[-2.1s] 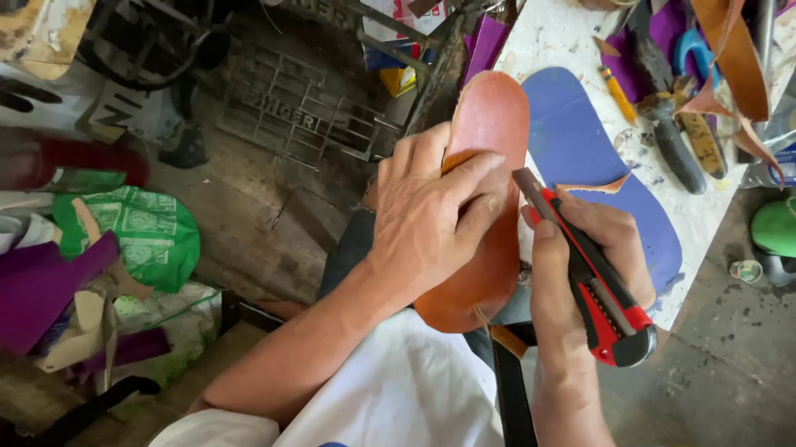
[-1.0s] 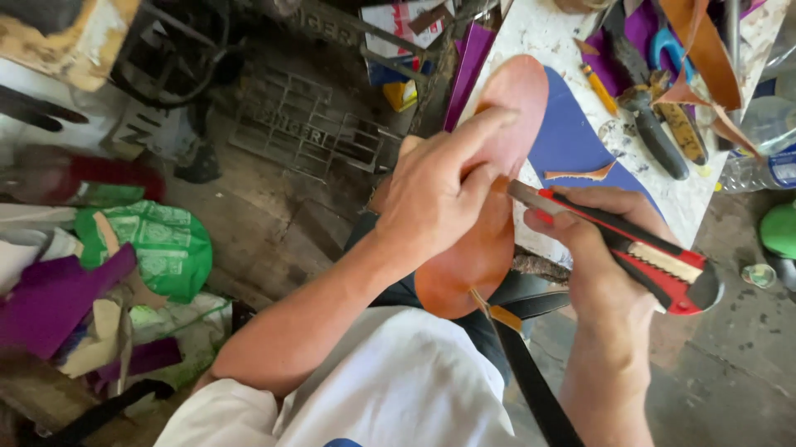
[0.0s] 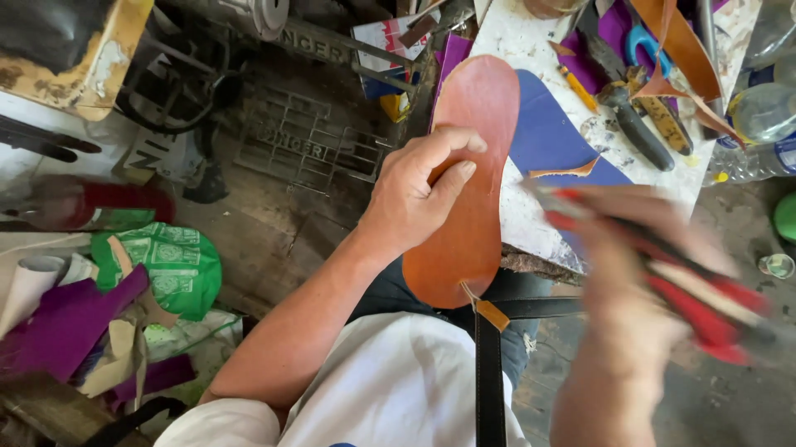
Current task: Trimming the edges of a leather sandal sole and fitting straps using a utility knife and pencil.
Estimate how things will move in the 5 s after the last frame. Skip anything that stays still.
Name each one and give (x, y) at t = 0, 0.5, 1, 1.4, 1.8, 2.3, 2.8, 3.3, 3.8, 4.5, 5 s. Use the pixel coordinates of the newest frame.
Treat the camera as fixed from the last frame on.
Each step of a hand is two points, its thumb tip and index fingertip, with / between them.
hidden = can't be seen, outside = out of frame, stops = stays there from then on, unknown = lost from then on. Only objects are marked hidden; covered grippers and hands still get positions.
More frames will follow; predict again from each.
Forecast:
red and black utility knife: (653, 271) (600, 145) (594, 148) (596, 193) (586, 279) (508, 284) (540, 284) (665, 281) (636, 231) (625, 229) (597, 217)
brown leather sole with straps: (468, 186) (484, 166) (479, 168) (467, 215) (442, 251) (470, 172) (462, 147) (458, 145) (453, 142) (447, 132) (450, 130)
left hand: (468, 162)/(478, 148) (487, 161)/(492, 111) (476, 161)/(484, 108) (426, 234)/(450, 172) (409, 212)/(466, 232) (474, 162)/(504, 161) (437, 235)/(481, 224) (446, 237)/(463, 225) (430, 225)/(469, 219) (451, 218)/(461, 209) (454, 212)/(464, 206)
right hand: (576, 208)/(588, 195) (536, 177)/(523, 165) (524, 176)/(536, 175) (518, 221)/(551, 245) (514, 284)/(537, 295) (470, 268)/(488, 295) (495, 275)/(493, 278) (686, 267)/(627, 247) (596, 209)/(614, 194) (588, 209)/(612, 195) (556, 193)/(580, 181)

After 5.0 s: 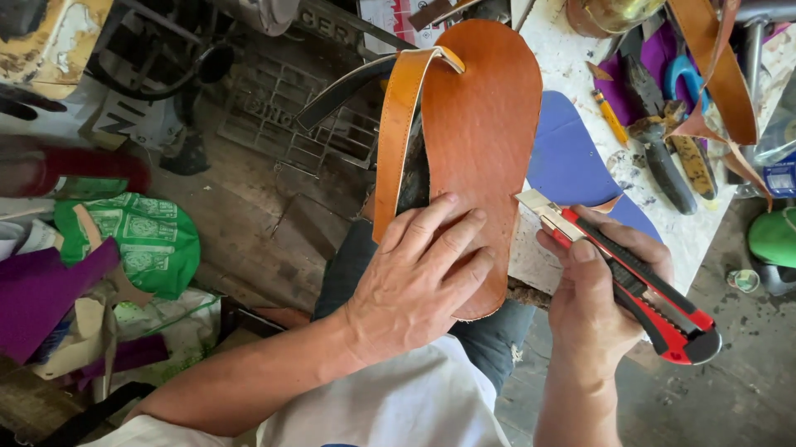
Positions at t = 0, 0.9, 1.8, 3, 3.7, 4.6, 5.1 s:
red and black utility knife: (624, 278) (622, 277) (578, 303) (578, 328) (582, 343) (603, 303) (598, 295)
left hand: (474, 261)/(484, 253) (472, 261)/(489, 252) (482, 271)/(496, 257) stops
right hand: (584, 246)/(609, 234) (578, 238)/(601, 228) (544, 253)/(569, 264) (542, 276)/(568, 288) (544, 295)/(573, 305) (570, 258)/(592, 256) (564, 253)/(585, 249)

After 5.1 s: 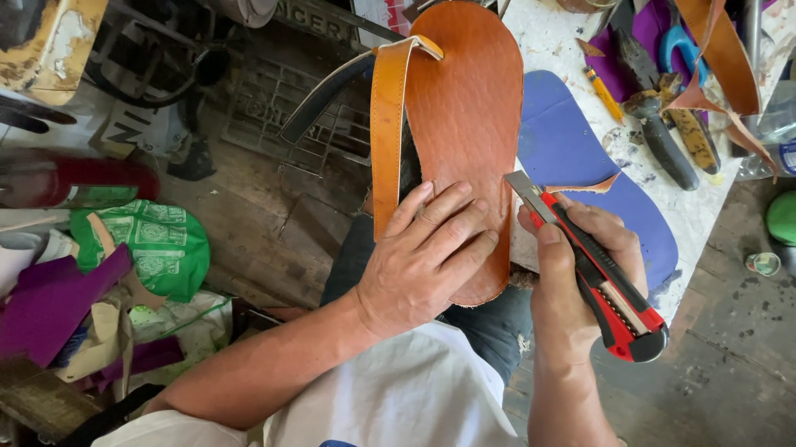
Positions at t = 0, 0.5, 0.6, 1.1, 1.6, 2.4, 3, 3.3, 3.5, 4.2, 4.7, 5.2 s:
red and black utility knife: (593, 271) (574, 276) (579, 277) (578, 285) (583, 304) (622, 323) (604, 275) (603, 278) (610, 277) (650, 122) (652, 232) (633, 182)
left hand: (470, 243)/(491, 233) (475, 245)/(487, 238) (476, 244)/(487, 240) (475, 246)/(491, 236) (481, 252)/(498, 242) (483, 246)/(496, 243) (483, 245)/(500, 238) (482, 246)/(500, 239) (483, 251)/(500, 240) (488, 238)/(504, 223) (477, 245)/(502, 225) (489, 258)/(529, 245)
right hand: (558, 230)/(578, 225) (537, 219)/(551, 218) (539, 223)/(553, 220) (539, 237)/(554, 232) (543, 256)/(558, 252) (574, 266)/(586, 258) (566, 234)/(583, 225) (557, 230)/(574, 226) (555, 225)/(574, 217) (573, 162)/(559, 147) (575, 213)/(572, 199) (565, 202)/(557, 202)

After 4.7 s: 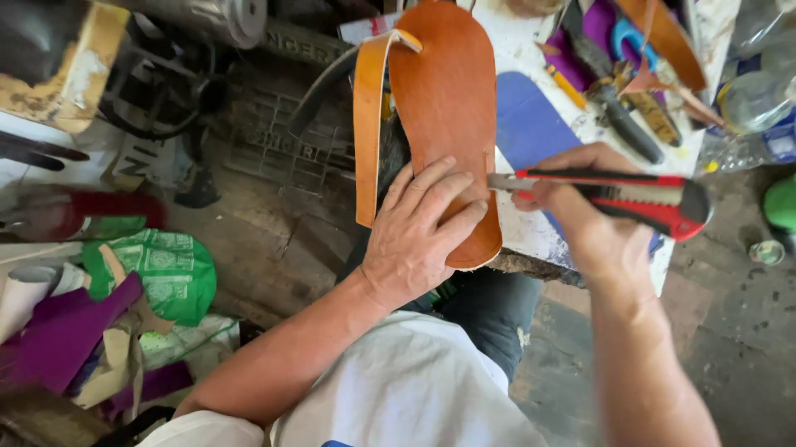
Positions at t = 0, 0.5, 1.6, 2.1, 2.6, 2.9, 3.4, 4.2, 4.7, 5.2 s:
red and black utility knife: (609, 196) (588, 154) outside (736, 264) (657, 234) (664, 219) (632, 216) hidden hidden outside
brown leather sole with straps: (448, 134) (451, 145) (610, 66) stops
plain brown leather sole: hidden hidden outside outside outside (527, 232) (486, 220) (526, 230) (632, 202) (620, 211)
blue sole template: (553, 149) (553, 149) (553, 149) (553, 149) (638, 215) (632, 176) (609, 183) hidden hidden outside
left hand: (459, 228)/(479, 207) (467, 232)/(500, 216) outside unknown
right hand: (541, 187)/(537, 175) (530, 177)/(526, 181) (766, 105)/(764, 89) (692, 259)/(698, 246) (611, 249)/(658, 244) (628, 254)/(665, 236) (584, 249)/(648, 219) unknown

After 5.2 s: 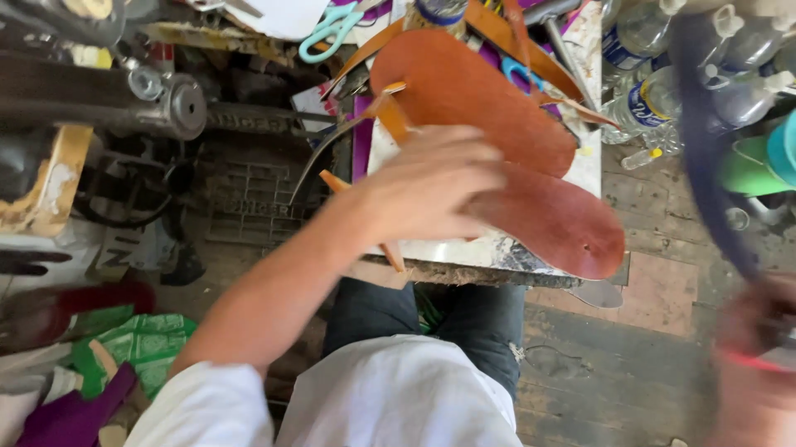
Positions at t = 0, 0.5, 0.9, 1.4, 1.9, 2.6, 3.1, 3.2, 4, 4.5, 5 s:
red and black utility knife: (769, 341) (571, 313) (565, 310) (573, 321) (572, 319) (603, 323) (538, 299) (509, 294) (480, 170) stops
blue sole template: (706, 149) (529, 222) (522, 218) (516, 224) (516, 223) (523, 219) (531, 66) (510, 92) (427, 44) (493, 91) (483, 107)
left hand: (476, 243)/(494, 205) (429, 216)/(451, 160) (452, 242)/(456, 206) (445, 248)/(447, 207) (449, 243)/(450, 204) (457, 238)/(459, 185) (578, 167)/(534, 61) (553, 144)/(514, 63) (421, 104)/(447, 11) (470, 141)/(526, 80) (473, 147)/(511, 102)
right hand: (692, 333)/(698, 312) (592, 313)/(587, 277) (590, 296)/(574, 273) (597, 293)/(581, 278) (582, 286)/(579, 279) (610, 297)/(608, 279) (541, 228)/(534, 226) (497, 234)/(498, 224) (562, 129)/(549, 124) (590, 155)/(585, 149) (589, 144)/(585, 140)

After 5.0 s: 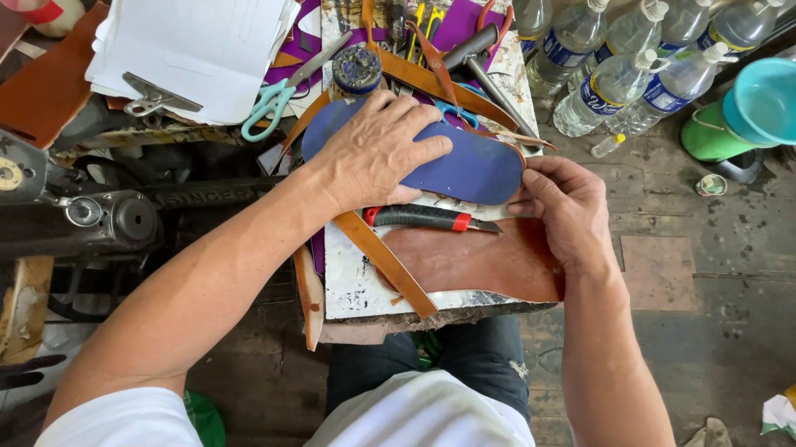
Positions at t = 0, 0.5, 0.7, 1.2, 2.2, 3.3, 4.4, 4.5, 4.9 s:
left hand: (417, 194)/(441, 148) (423, 192)/(444, 152) (422, 195)/(440, 152) (421, 193)/(436, 158) (424, 193)/(431, 161) (426, 202)/(433, 159) (426, 203)/(441, 160) stops
right hand: (526, 170)/(522, 166) (520, 180)/(527, 161) (520, 181)/(529, 161) (522, 180)/(529, 162) (510, 209)/(528, 190) (513, 178)/(528, 160) (519, 173)/(504, 154) (518, 176)/(508, 153) (517, 178)/(512, 151)

